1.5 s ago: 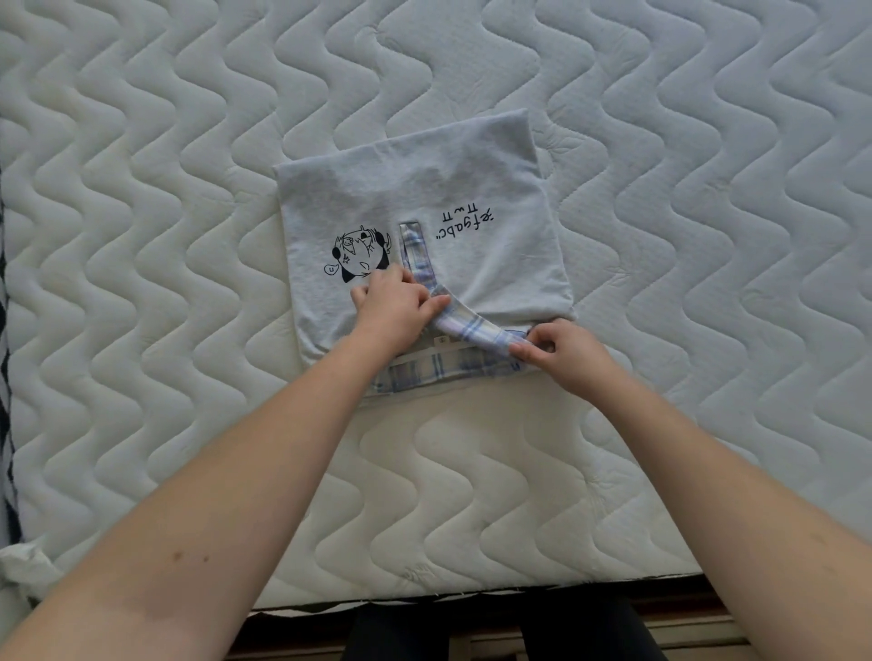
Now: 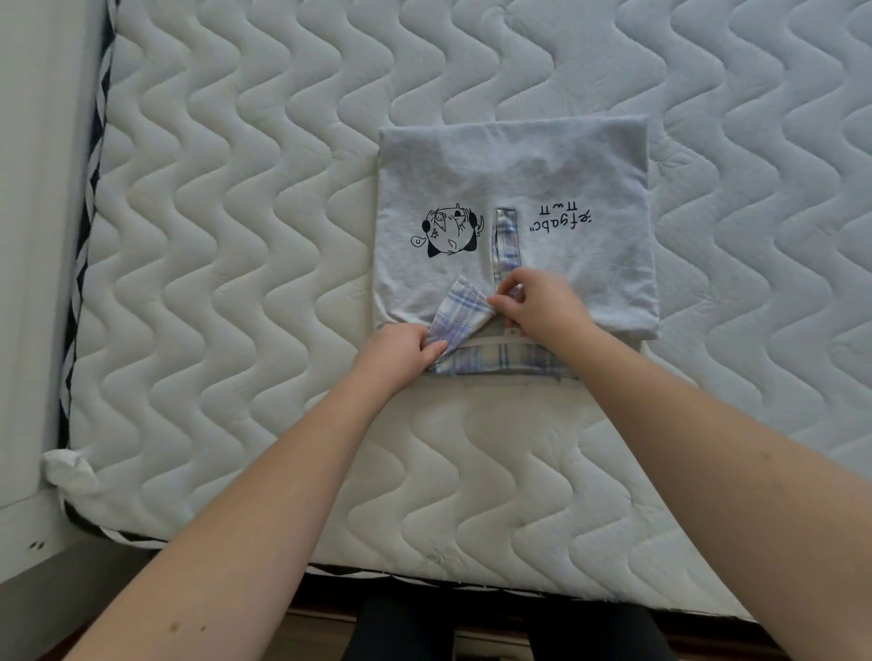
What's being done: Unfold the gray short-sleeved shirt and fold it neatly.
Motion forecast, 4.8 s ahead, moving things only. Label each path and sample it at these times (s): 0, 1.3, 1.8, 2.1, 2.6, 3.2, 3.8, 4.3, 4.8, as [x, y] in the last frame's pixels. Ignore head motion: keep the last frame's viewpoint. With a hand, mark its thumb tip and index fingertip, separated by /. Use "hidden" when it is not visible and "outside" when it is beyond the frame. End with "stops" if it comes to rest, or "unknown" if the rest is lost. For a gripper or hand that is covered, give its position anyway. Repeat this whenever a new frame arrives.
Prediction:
gray polo shirt with plaid collar: [515, 245] [511, 248] [511, 247] [508, 249] [509, 251] [523, 286] [868, 550] hidden hidden
left hand: [443, 341]/[422, 350] [385, 316]/[385, 330] [386, 320]/[386, 327] [385, 320]/[377, 330] [394, 297]/[397, 310] [401, 340]/[404, 333] [553, 424]/[550, 394] unknown
right hand: [491, 296]/[501, 301] [645, 330]/[641, 336] [642, 337]/[631, 341] [632, 354]/[626, 349] [614, 302]/[623, 325] [631, 342]/[630, 341] outside unknown

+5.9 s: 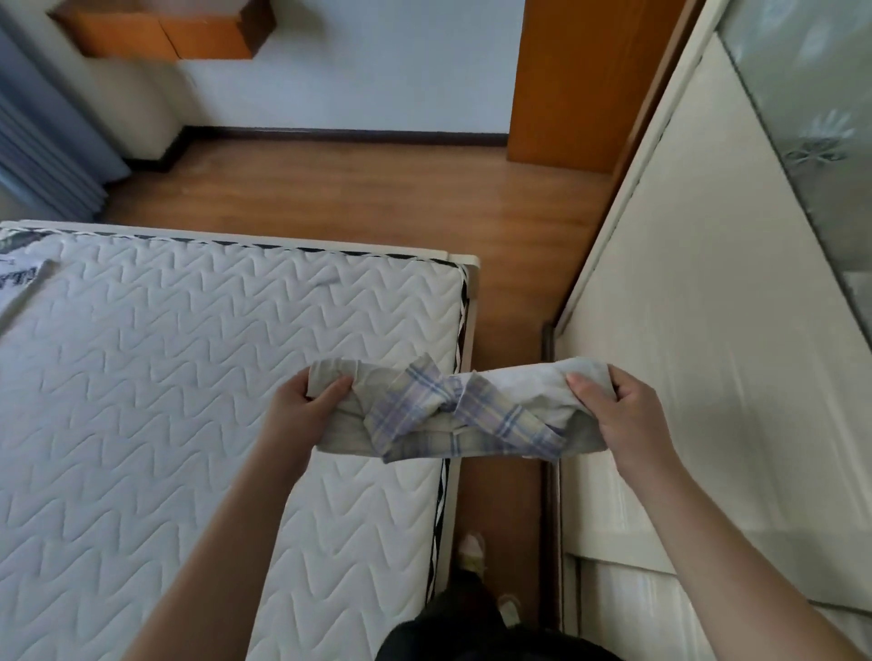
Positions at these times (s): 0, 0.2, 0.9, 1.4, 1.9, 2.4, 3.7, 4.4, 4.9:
gray polo shirt with plaid collar: [459, 405] [484, 349] [486, 204] [469, 136] [434, 96] [428, 66] [251, 61] [136, 52] [39, 88]
left hand: [346, 380]/[348, 375] [380, 318]/[383, 315] [406, 185]/[408, 184] [400, 129]/[399, 131] [378, 97]/[376, 103] [380, 70]/[377, 73] [208, 81]/[206, 85] [95, 69]/[94, 75] outside
right hand: [571, 375]/[567, 375] [594, 327]/[589, 331] [573, 177]/[571, 187] [533, 107]/[532, 112] [478, 69]/[477, 66] [459, 42]/[457, 40] [260, 30]/[261, 34] [137, 27]/[139, 32] [34, 64]/[36, 67]

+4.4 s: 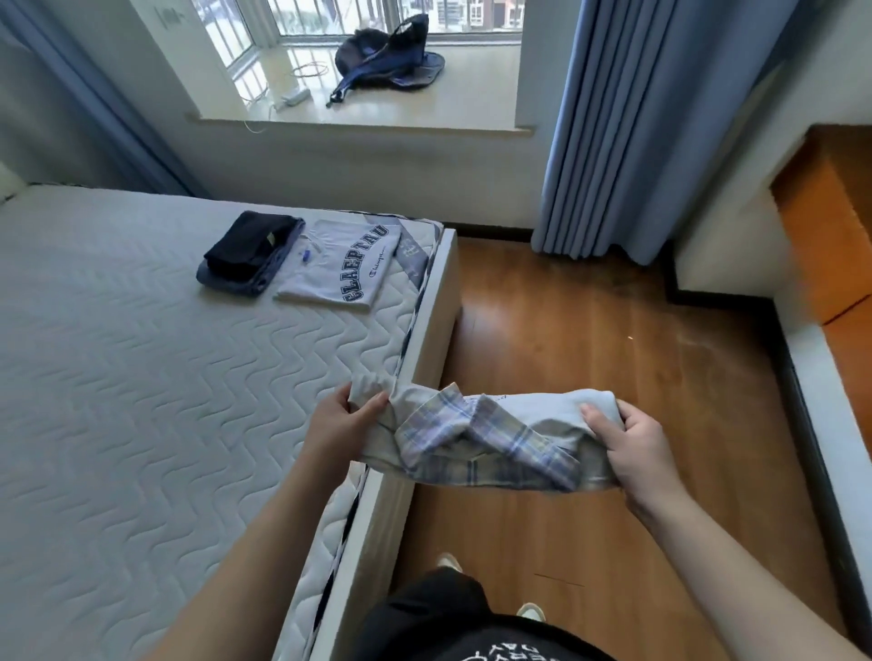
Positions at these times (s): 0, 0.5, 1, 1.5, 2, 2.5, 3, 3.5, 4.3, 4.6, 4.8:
gray polo shirt with plaid collar: [485, 433] [405, 297] [358, 242] [343, 212] [358, 285] [350, 285] [347, 281] [349, 291] [352, 292] [338, 282] [321, 264]
left hand: [386, 396]/[383, 392] [327, 285]/[327, 286] [294, 246]/[291, 242] [289, 240]/[285, 240] [312, 313]/[306, 322] [315, 322]/[308, 326] [319, 314]/[308, 317] [355, 334]/[350, 353] [401, 318]/[406, 327] [373, 302]/[374, 312] [348, 283]/[339, 287]
right hand: [581, 408]/[577, 410] [469, 264]/[468, 267] [408, 211]/[404, 213] [383, 190]/[381, 192] [397, 299]/[396, 301] [390, 292]/[396, 293] [315, 310]/[295, 318] [309, 322]/[305, 327] [313, 321]/[308, 321] [302, 291]/[302, 286] [288, 253]/[292, 248]

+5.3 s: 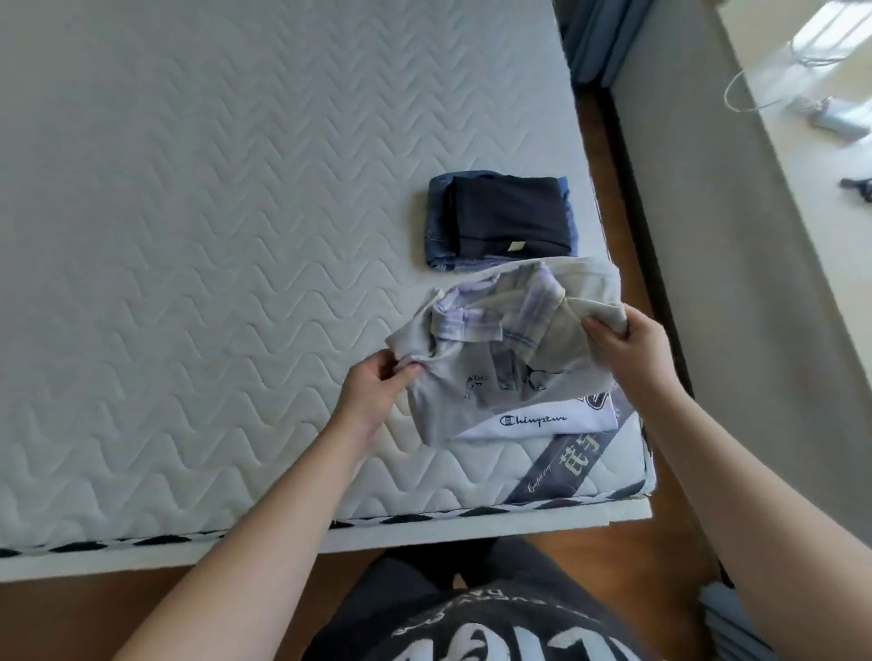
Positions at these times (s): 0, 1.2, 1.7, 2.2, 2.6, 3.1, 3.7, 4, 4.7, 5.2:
gray polo shirt with plaid collar: [508, 352] [540, 344] [525, 358] stops
left hand: [416, 371]/[417, 360] [454, 298]/[457, 286] [455, 337]/[439, 334] [466, 422]/[452, 410] [454, 424]/[447, 432] [447, 385]/[432, 384] [447, 299]/[441, 315] [455, 280]/[451, 302] [474, 290]/[467, 286] [469, 297]/[465, 291]
right hand: [583, 323]/[590, 332] [600, 301]/[598, 299] [582, 329]/[588, 332] [582, 395]/[596, 397] [602, 416]/[613, 424] [597, 374]/[609, 366] [587, 306]/[597, 297] [574, 296]/[587, 297] [555, 299]/[560, 299] [545, 289]/[546, 277]

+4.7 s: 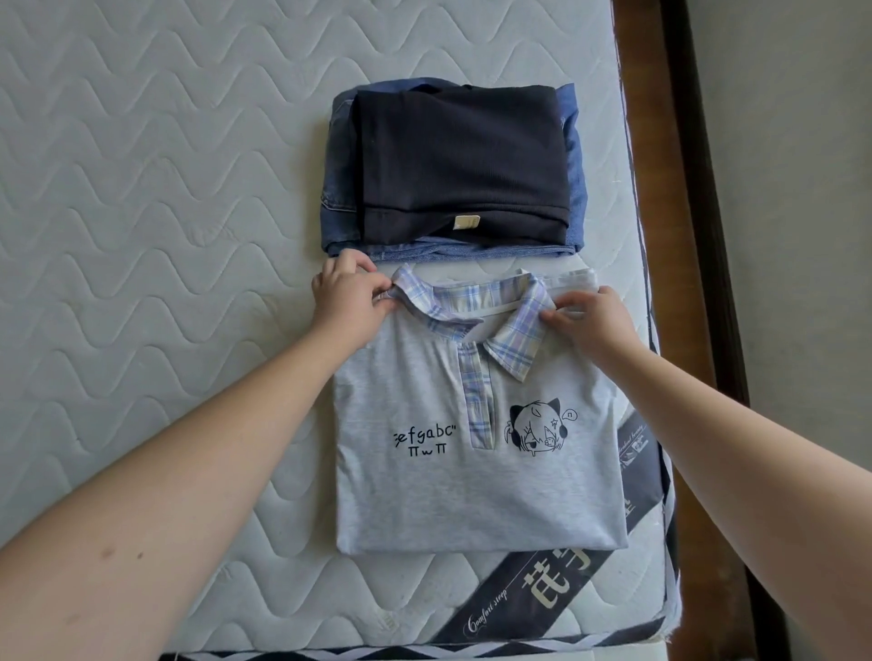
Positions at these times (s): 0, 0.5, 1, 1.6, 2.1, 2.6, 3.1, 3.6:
left hand: [395, 299]/[387, 290] [393, 306]/[386, 296] [382, 295]/[394, 285] [394, 290]/[392, 294] [403, 301]/[389, 279] [393, 317]/[374, 312] [370, 376]/[349, 332] [404, 568]/[393, 511]
right hand: [536, 312]/[547, 309] [512, 303]/[518, 278] [447, 391]/[447, 347] [524, 288]/[533, 281] [535, 294]/[548, 293] [540, 305]/[555, 308] [550, 383]/[566, 340] [502, 553]/[517, 499]

